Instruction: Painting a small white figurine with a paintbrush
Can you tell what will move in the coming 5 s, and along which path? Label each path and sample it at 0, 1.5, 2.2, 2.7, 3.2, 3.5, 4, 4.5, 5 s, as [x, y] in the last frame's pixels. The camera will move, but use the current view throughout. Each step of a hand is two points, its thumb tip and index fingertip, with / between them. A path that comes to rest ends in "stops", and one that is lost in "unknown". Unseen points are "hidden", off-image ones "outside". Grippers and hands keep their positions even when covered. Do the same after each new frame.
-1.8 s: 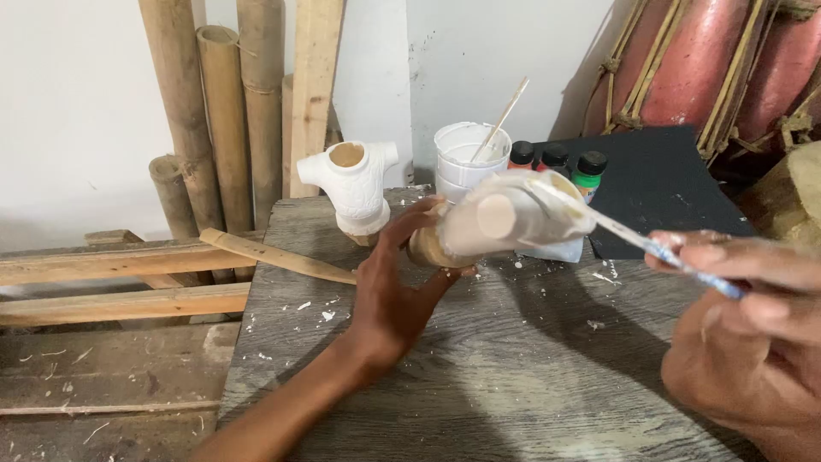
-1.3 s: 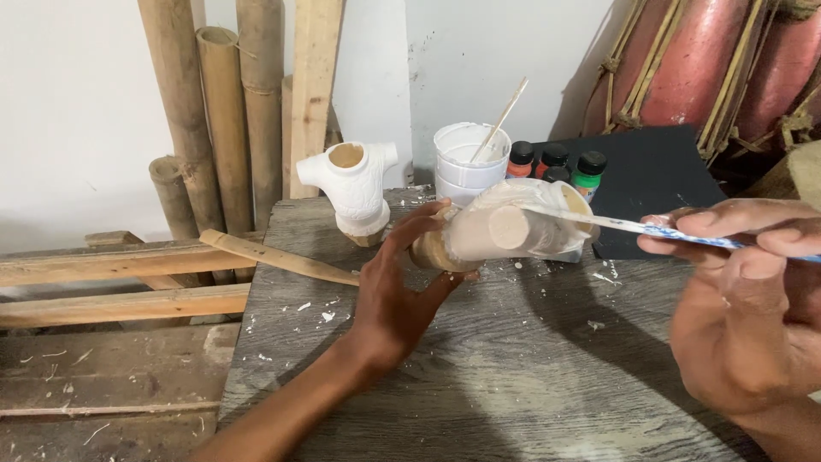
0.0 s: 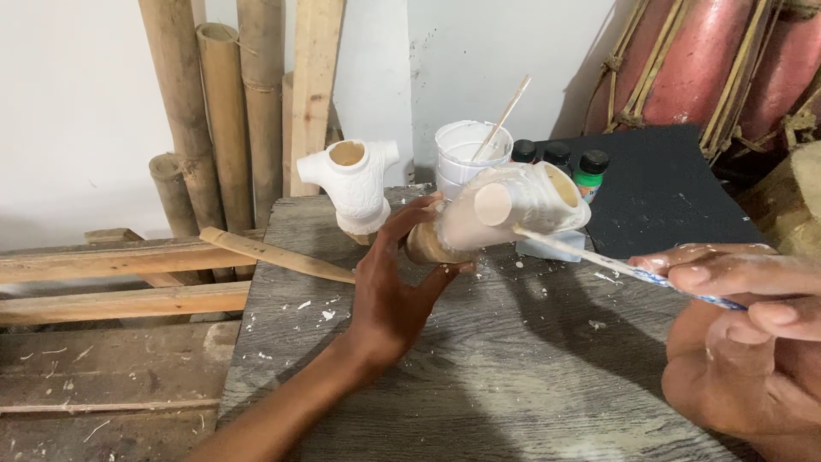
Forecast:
white carved wooden torso figurine: [494, 214] [500, 225] [494, 211] [490, 207] [481, 201] [473, 193] [471, 193] [444, 177] [425, 172]
blue-handled paintbrush: [631, 271] [648, 247] [630, 268] [599, 275] [597, 272] [572, 268] [553, 260] [658, 179] [570, 119]
left hand: [465, 268]/[426, 211] [473, 274]/[437, 219] [470, 270]/[430, 210] [471, 268]/[428, 208] [471, 268]/[420, 208] [469, 265]/[413, 209] [471, 266]/[416, 213] [448, 243]/[403, 210] [437, 242]/[393, 207]
right hand: [766, 316]/[752, 304] [748, 284]/[752, 291] [670, 332]/[699, 339] [628, 381]/[642, 331] [620, 347]/[636, 335] [616, 336]/[603, 315] [608, 311]/[592, 307] [702, 206]/[714, 183] [507, 114]/[508, 111]

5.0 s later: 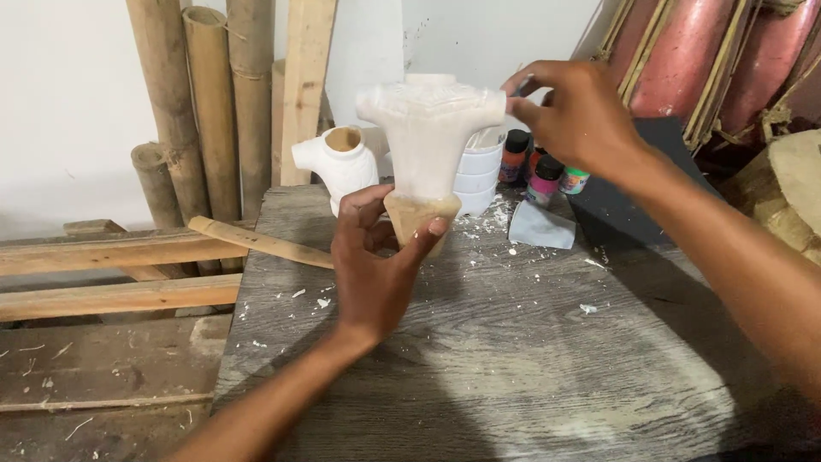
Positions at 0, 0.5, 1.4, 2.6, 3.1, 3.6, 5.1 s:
white carved wooden torso figurine: [427, 158] [429, 155] [429, 161] [464, 174] [463, 174] [468, 177] [478, 185]
blue-handled paintbrush: [568, 107] [517, 76] [589, 94] [645, 179] [554, 237] [556, 235] [539, 255]
left hand: [439, 227]/[395, 193] [441, 224]/[394, 189] [442, 223]/[397, 190] [467, 239]/[418, 200] [468, 242]/[420, 200] [471, 245]/[422, 202] [477, 253]/[427, 203]
right hand: [505, 103]/[506, 100] [478, 145]/[501, 138] [624, 70]/[624, 68] [665, 174]/[726, 181] [595, 257]/[651, 259] [604, 264]/[650, 263] [567, 285]/[601, 292]

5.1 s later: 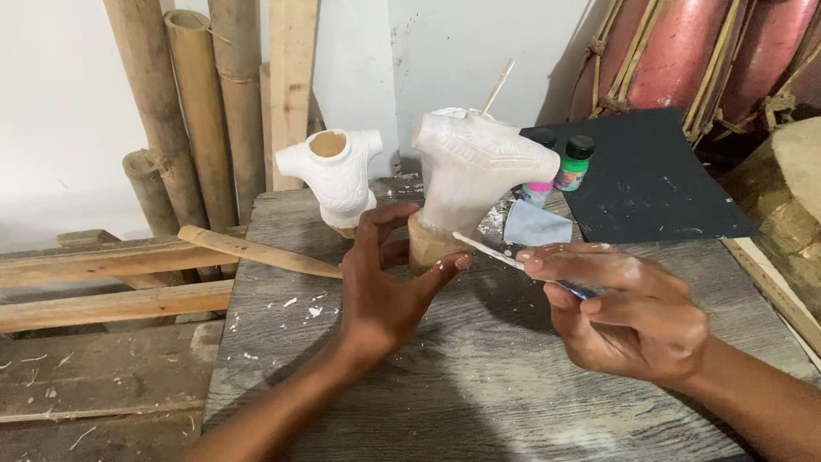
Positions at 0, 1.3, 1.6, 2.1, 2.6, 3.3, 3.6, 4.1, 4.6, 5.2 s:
white carved wooden torso figurine: [464, 190] [449, 182] [446, 182] [458, 187] [467, 192] [466, 193] [475, 199] [483, 207] [464, 192] [463, 193]
blue-handled paintbrush: [526, 266] [526, 261] [531, 258] [521, 261] [523, 264] [527, 268] [514, 272] [506, 276] [526, 265] [526, 268]
left hand: [466, 261]/[413, 210] [459, 256]/[409, 212] [459, 257]/[409, 215] [465, 262]/[409, 214] [469, 267]/[413, 218] [468, 266]/[414, 214] [471, 273]/[420, 217] [477, 280]/[428, 223] [468, 266]/[410, 215] [467, 266]/[407, 217]
right hand: [556, 296]/[591, 305] [557, 291]/[587, 306] [566, 285]/[596, 298] [555, 288]/[589, 300] [554, 293]/[585, 301] [554, 293]/[590, 306] [539, 301]/[571, 312] [536, 304]/[553, 316] [555, 289]/[585, 302] [555, 290]/[584, 302]

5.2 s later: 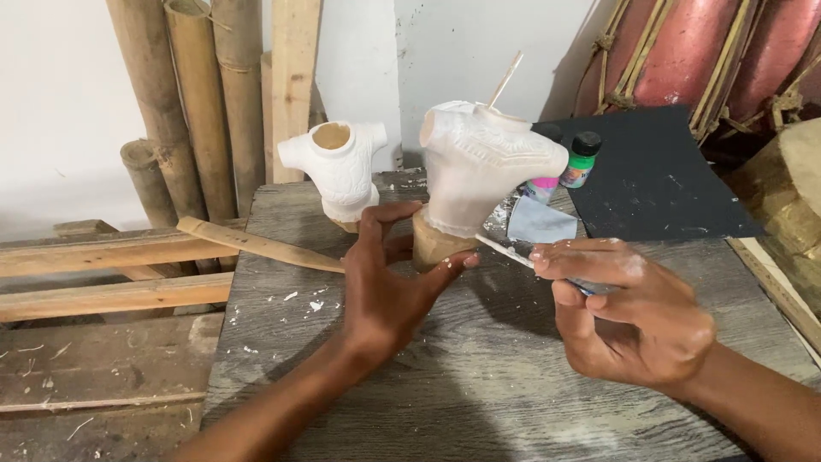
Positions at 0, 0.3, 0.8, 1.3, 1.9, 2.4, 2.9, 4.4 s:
white carved wooden torso figurine: [470, 187] [481, 195] [486, 199] [468, 187] [459, 181] stops
blue-handled paintbrush: [535, 266] [530, 274] [518, 275] [524, 271] [538, 261] [545, 256] [549, 254] [541, 256]
right hand: [564, 288]/[595, 300] [555, 300]/[587, 309] [546, 308]/[580, 321] [557, 300]/[591, 310] [573, 286]/[600, 298] [576, 275]/[601, 291] [581, 277]/[624, 293] [580, 279]/[608, 295]

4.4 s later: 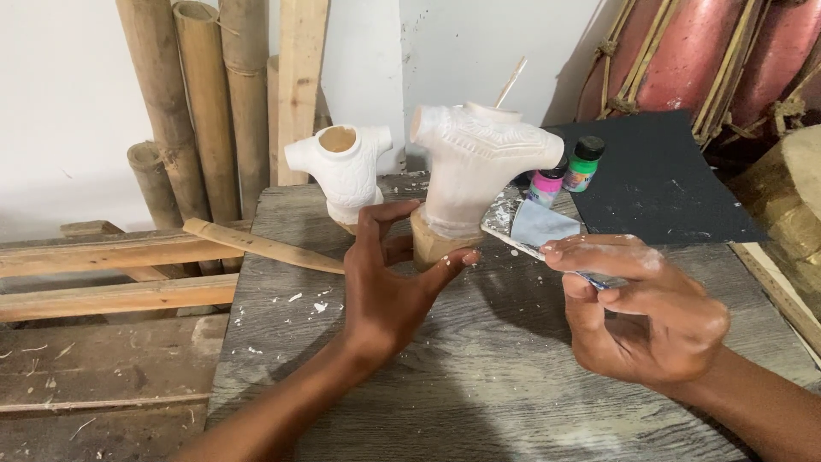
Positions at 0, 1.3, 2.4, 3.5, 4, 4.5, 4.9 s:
white carved wooden torso figurine: [464, 184] [467, 186] [475, 193] [476, 194] [467, 185] [471, 188] [481, 194]
blue-handled paintbrush: [544, 258] [545, 255] [543, 255] [545, 258] [542, 262] [527, 270] [535, 272]
right hand: [582, 281]/[610, 296] [574, 277]/[600, 290] [576, 287]/[603, 312] [574, 287]/[576, 306] [565, 290]/[580, 304] [545, 300]/[555, 315] [561, 308]/[565, 324]

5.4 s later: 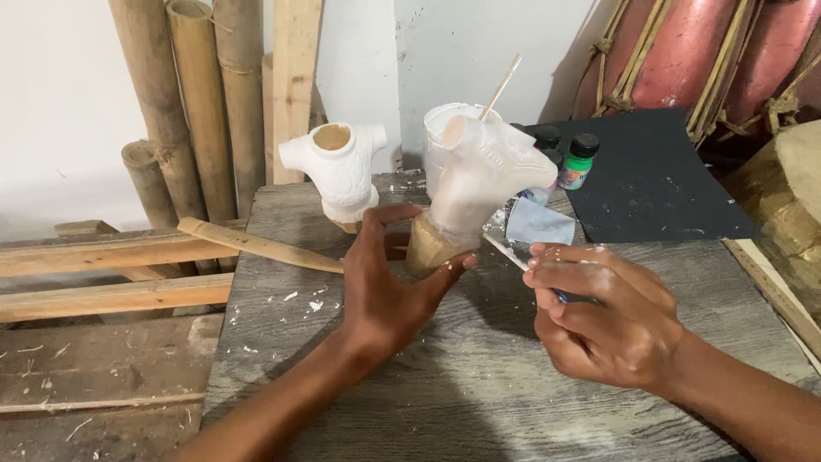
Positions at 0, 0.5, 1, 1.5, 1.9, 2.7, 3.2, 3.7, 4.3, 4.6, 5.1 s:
blue-handled paintbrush: [526, 267] [512, 274] [521, 270] [527, 265] [516, 274] [524, 267] [528, 259] [513, 275] [511, 283] [519, 278] [530, 284]
left hand: [469, 261]/[412, 211] [474, 264]/[427, 219] [471, 264]/[415, 216] [471, 264]/[415, 214] [472, 265]/[418, 213] [473, 267]/[417, 216] [474, 264]/[415, 213] [475, 264]/[412, 212] [474, 272]/[417, 216] [475, 271]/[420, 217] [475, 271]/[411, 219]
right hand: [541, 286]/[559, 324] [535, 308]/[552, 323] [542, 302]/[559, 319] [540, 291]/[575, 323] [539, 312]/[559, 322] [546, 331]/[578, 327] [567, 323]/[541, 278] [535, 332]/[542, 322] [539, 327]/[539, 331] [547, 327]/[549, 323] [556, 337]/[539, 342]

